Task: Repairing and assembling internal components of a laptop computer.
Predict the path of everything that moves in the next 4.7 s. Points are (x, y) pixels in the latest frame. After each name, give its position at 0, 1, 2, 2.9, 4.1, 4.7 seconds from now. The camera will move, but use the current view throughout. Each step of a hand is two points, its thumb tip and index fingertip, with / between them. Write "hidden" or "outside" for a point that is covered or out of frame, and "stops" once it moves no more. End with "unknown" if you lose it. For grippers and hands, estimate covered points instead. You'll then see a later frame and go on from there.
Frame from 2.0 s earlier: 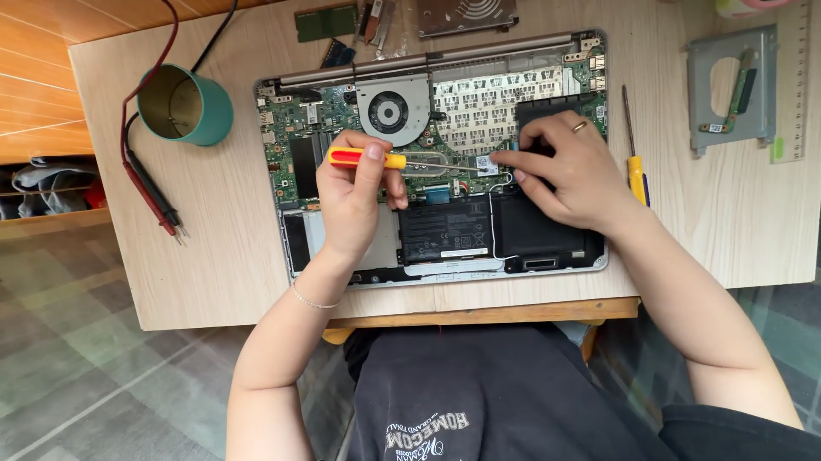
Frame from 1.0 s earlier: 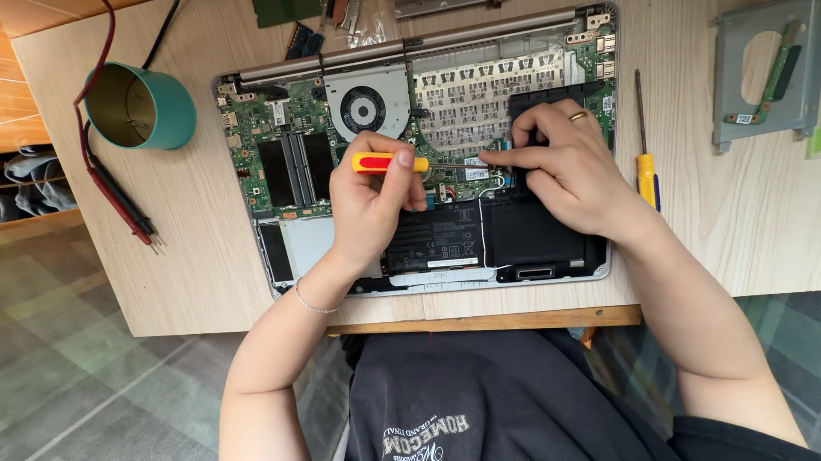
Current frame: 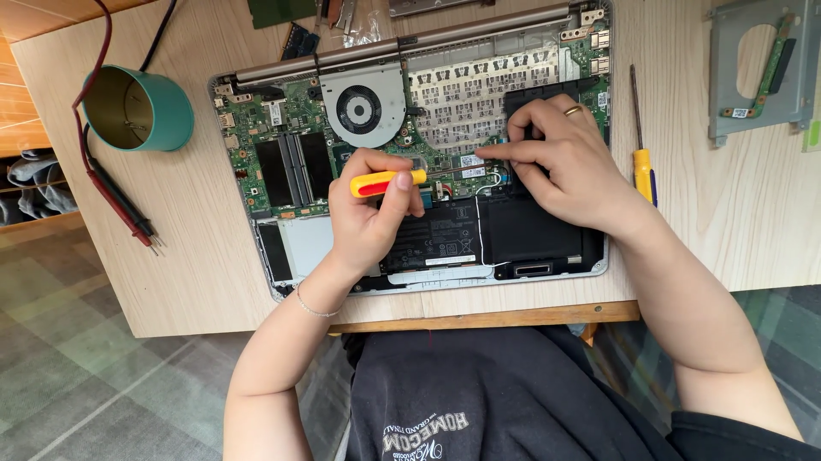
yellow and red screwdriver: (408, 178) (414, 196) (399, 196) (399, 211) (408, 195) (446, 194)
left hand: (407, 175)/(405, 170) (428, 193)/(418, 182) (406, 194)/(400, 185) (410, 213)/(404, 199) (432, 195)/(411, 185) (471, 189)/(445, 182)
right hand: (522, 166)/(483, 155) (514, 167)/(484, 157) (491, 167)/(488, 155) (491, 169)/(487, 157) (506, 166)/(481, 156) (514, 168)/(479, 156)

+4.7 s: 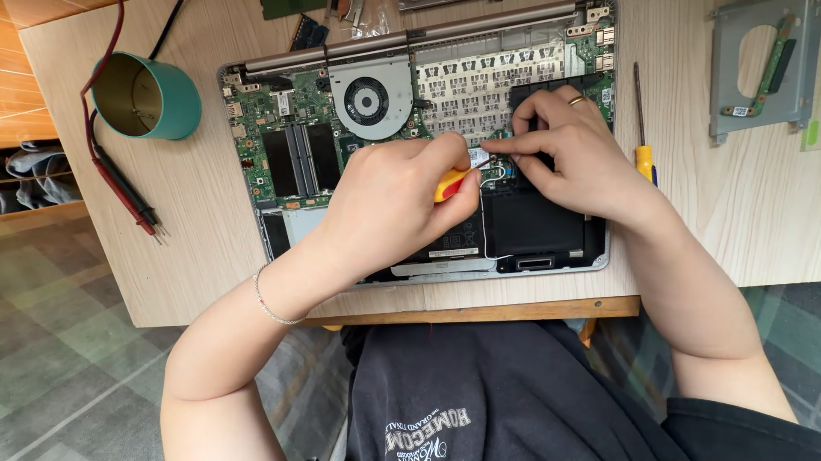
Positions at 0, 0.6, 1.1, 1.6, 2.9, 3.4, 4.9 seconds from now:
left hand: (478, 177)/(452, 170) (499, 190)/(504, 156) (518, 182)/(514, 163) (543, 195)/(559, 166) (540, 193)/(562, 156) (537, 203)/(537, 190) (545, 187)/(551, 165)
right hand: (519, 161)/(484, 148) (526, 168)/(513, 152) (517, 169)/(514, 143) (508, 167)/(511, 136) (513, 161)/(519, 129) stops

